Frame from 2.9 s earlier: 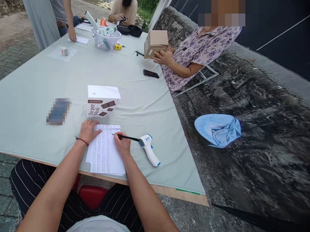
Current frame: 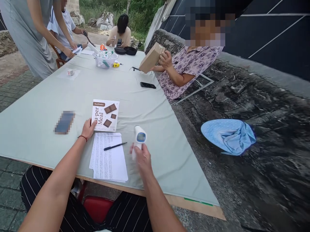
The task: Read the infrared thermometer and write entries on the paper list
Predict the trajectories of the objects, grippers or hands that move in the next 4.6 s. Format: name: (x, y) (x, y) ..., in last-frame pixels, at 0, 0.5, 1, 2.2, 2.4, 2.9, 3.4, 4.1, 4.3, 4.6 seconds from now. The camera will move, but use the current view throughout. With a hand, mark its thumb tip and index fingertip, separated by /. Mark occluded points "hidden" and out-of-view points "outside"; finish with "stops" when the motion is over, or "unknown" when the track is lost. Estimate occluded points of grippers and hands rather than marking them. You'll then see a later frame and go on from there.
white and blue infrared thermometer: (139, 140) (110, 135) (110, 133) (151, 151) (154, 152) (155, 158) stops
black pen: (115, 146) (115, 146) (115, 146) (115, 146) (115, 146) (115, 146) (135, 144) (127, 145) stops
left hand: (96, 120)/(96, 119) (97, 122)/(96, 120) (97, 121)/(97, 120) (90, 123)/(86, 115) (78, 124)/(69, 117) (89, 128)/(84, 122) (96, 132)/(94, 128) (104, 141)/(100, 134) stops
right hand: (134, 146)/(132, 145) (108, 135)/(109, 140) (108, 135)/(109, 139) (146, 154)/(152, 150) (150, 155)/(155, 153) (127, 146)/(121, 143) (125, 143)/(125, 143) (117, 144)/(117, 145) stops

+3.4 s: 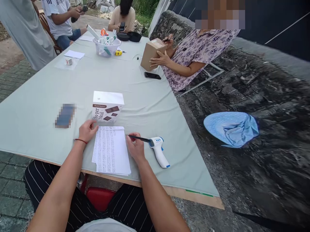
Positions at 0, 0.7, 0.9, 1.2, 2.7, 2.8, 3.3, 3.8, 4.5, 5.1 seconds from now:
black pen: (138, 138) (129, 139) (129, 139) (128, 139) (128, 138) (130, 139) (129, 139) (129, 139) (133, 140) (119, 144)
left hand: (97, 126)/(94, 122) (105, 135)/(100, 128) (105, 135)/(100, 128) (105, 135)/(101, 128) (104, 135)/(100, 128) (104, 135)/(100, 128) (104, 135)/(101, 128) (104, 134)/(100, 128) (104, 134)/(100, 128) (95, 123)/(89, 117)
right hand: (127, 137)/(126, 136) (118, 137)/(118, 138) (118, 138)/(118, 139) (118, 138)/(118, 139) (119, 138)/(119, 139) (120, 138)/(120, 139) (119, 138)/(119, 139) (119, 138)/(119, 139) (123, 136)/(122, 137) (128, 144)/(127, 137)

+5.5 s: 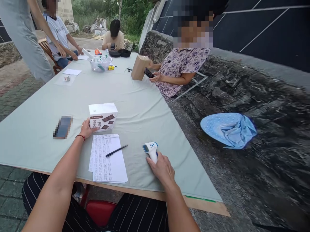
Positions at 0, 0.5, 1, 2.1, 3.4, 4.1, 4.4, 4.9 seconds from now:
white and blue infrared thermometer: (153, 153) (127, 133) (113, 124) (113, 124) (153, 148) (149, 150) (151, 156) (151, 156)
black pen: (116, 151) (116, 151) (116, 151) (116, 151) (116, 151) (116, 151) (116, 151) (128, 145)
right hand: (148, 157)/(155, 152) (124, 135)/(122, 133) (110, 125)/(108, 126) (110, 125)/(109, 125) (150, 150)/(145, 152) (147, 154)/(152, 150) (133, 150)/(129, 145) (128, 148)/(127, 148)

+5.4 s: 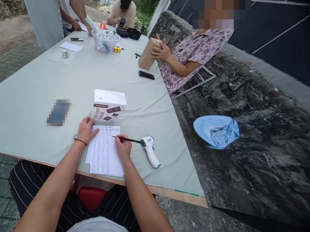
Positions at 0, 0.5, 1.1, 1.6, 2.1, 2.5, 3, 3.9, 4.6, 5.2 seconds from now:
black pen: (127, 139) (125, 140) (124, 140) (124, 140) (124, 140) (125, 140) (125, 140) (128, 141) (115, 142) (114, 145)
right hand: (117, 136)/(117, 137) (115, 138)/(115, 140) (114, 138)/(114, 140) (115, 138)/(114, 140) (115, 138)/(114, 140) (115, 138)/(115, 139) (115, 138)/(115, 139) (119, 137)/(118, 138) (124, 143)/(123, 135) (141, 150)/(148, 145)

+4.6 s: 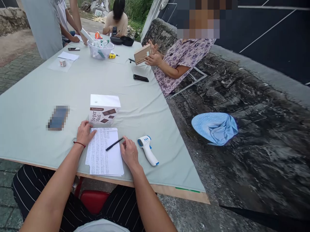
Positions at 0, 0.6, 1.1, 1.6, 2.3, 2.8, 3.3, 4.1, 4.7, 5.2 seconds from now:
white and blue infrared thermometer: (147, 149) (145, 146) (126, 126) (111, 116) (110, 114) (110, 114) (124, 123) (150, 142) (145, 146) (150, 145)
right hand: (123, 145)/(122, 137) (140, 151)/(148, 146) (123, 131)/(121, 131) (111, 116)/(111, 122) (110, 115)/(109, 120) (109, 114)/(109, 119) (120, 127)/(119, 128) (143, 145)/(141, 144) (141, 148)/(145, 146) (140, 145)/(143, 139)

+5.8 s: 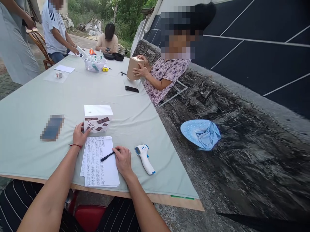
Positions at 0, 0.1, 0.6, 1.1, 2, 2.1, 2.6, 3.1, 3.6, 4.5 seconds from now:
black pen: (109, 155) (109, 155) (130, 150) (122, 150) (120, 150) stops
left hand: (90, 129)/(85, 124) (90, 129)/(85, 123) (94, 139)/(84, 126) (96, 142)/(85, 126) stops
right hand: (117, 153)/(111, 149) (117, 152)/(112, 150) (120, 147)/(121, 148) (113, 148)/(112, 146) (110, 148)/(110, 148) stops

